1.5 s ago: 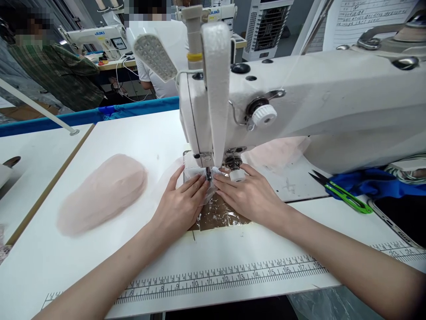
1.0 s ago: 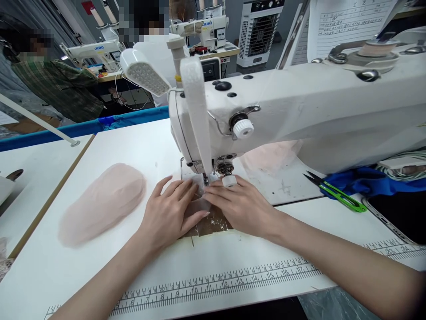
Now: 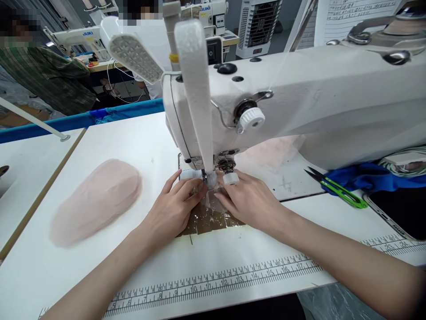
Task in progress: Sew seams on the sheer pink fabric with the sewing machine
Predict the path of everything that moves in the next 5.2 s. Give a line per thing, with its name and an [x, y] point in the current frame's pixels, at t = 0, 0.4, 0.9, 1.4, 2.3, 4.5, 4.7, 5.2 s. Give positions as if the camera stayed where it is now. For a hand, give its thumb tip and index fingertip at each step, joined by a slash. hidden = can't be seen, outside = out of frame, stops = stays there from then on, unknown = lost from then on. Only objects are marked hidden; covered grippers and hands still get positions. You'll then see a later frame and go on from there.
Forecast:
sheer pink fabric piece: [208, 194] [209, 193] [208, 192] [211, 212] [223, 224] stops
left hand: [189, 197]/[209, 187] [191, 201]/[208, 186] [192, 202]/[206, 186] [195, 213]/[208, 207] unknown
right hand: [219, 192]/[216, 177] [219, 189]/[213, 177] [219, 190]/[216, 183] [221, 223]/[227, 231] outside/[224, 281] outside outside outside

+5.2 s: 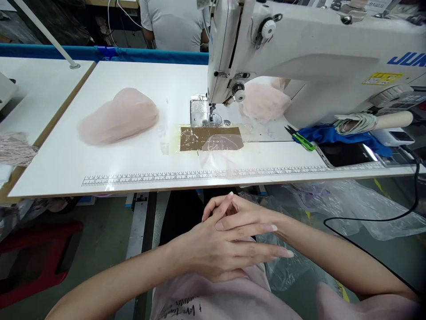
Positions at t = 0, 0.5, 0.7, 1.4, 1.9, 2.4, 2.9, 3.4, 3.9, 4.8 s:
sheer pink fabric piece: [220, 155] [220, 155] [220, 155] [217, 157] [220, 165] [223, 173] [228, 186] [219, 192] [220, 204] [220, 190]
left hand: [250, 272]/[280, 257] [255, 273]/[279, 269] [216, 188]/[220, 180] [211, 148]/[210, 159] [211, 152]/[213, 152] [210, 158]/[217, 148] [222, 166]/[222, 166] [221, 173]/[223, 179] [226, 174]/[223, 159] [217, 176]/[216, 174]
right hand: [210, 222]/[205, 223] [230, 230]/[213, 224] [235, 191]/[226, 194] [229, 148]/[219, 146] [231, 152]/[228, 155] [233, 159]/[227, 154] [237, 153]/[231, 157] [237, 161]/[236, 168] [263, 203]/[265, 206] [247, 174]/[242, 181]

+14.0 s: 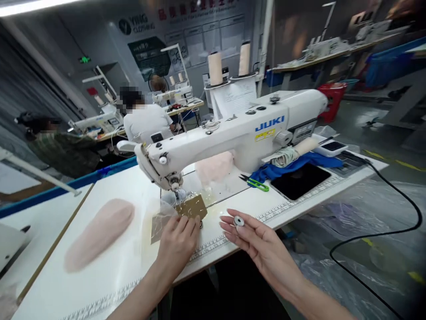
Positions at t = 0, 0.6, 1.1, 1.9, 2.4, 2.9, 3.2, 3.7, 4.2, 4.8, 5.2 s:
empty metal bobbin: [239, 221] [234, 200] [239, 198] [220, 150] [211, 124] stops
left hand: [192, 221]/[198, 215] [214, 125]/[199, 134] [218, 90]/[203, 110] [225, 160]/[215, 178] [219, 158]/[209, 175] [243, 170]/[235, 184] [241, 169]/[235, 181] [225, 159]/[220, 172] [218, 156]/[215, 169] [213, 154]/[211, 168] [209, 153]/[208, 166]
right hand: [238, 224]/[228, 211] [236, 202]/[228, 198] [241, 199]/[232, 193] [218, 117]/[213, 121] [240, 106]/[237, 101] [264, 102]/[262, 106] [260, 113]/[263, 113] [203, 130]/[204, 133] [222, 117]/[224, 119] [219, 116]/[219, 119] [215, 114]/[216, 117]

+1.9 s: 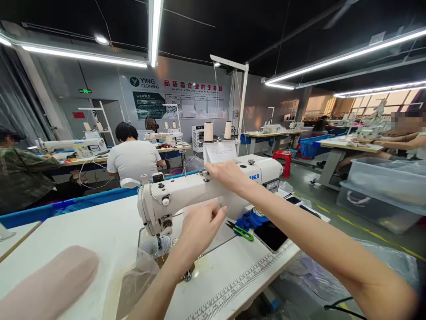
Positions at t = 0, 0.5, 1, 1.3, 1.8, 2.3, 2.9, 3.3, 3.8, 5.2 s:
empty metal bobbin: [214, 196] [207, 173] stops
left hand: [223, 207]/[213, 224] [217, 205]/[208, 221] [237, 218]/[230, 231] [236, 217]/[230, 229] [223, 207]/[218, 219] [218, 203]/[213, 215] [213, 201]/[209, 213] [210, 200]/[206, 211] [208, 198]/[205, 209] [207, 192]/[203, 199]
right hand: [216, 170]/[211, 172] [233, 165]/[230, 160] [248, 165]/[245, 166] [244, 171]/[246, 170] [203, 178]/[204, 180] [218, 169]/[219, 171] [215, 168]/[215, 170] [213, 166]/[213, 168] stops

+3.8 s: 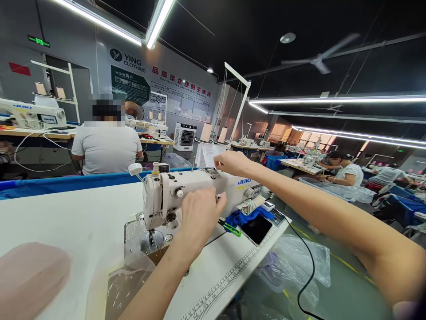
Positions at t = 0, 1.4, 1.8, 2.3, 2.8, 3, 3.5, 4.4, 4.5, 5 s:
left hand: [220, 194]/[214, 204] [218, 188]/[211, 194] [218, 187]/[211, 194] [219, 192]/[211, 199] [226, 181]/[217, 185] [223, 189]/[212, 196] [215, 171]/[201, 183] [216, 180]/[202, 189] [215, 179]/[201, 188] [212, 176]/[197, 184]
right hand: [219, 165]/[217, 167] [219, 163]/[216, 165] [214, 167]/[211, 170] [222, 173]/[217, 173] [224, 171]/[220, 168] [222, 174]/[214, 171] [213, 171]/[206, 170] [225, 165]/[215, 162] [225, 165]/[215, 164] [234, 169]/[226, 168]

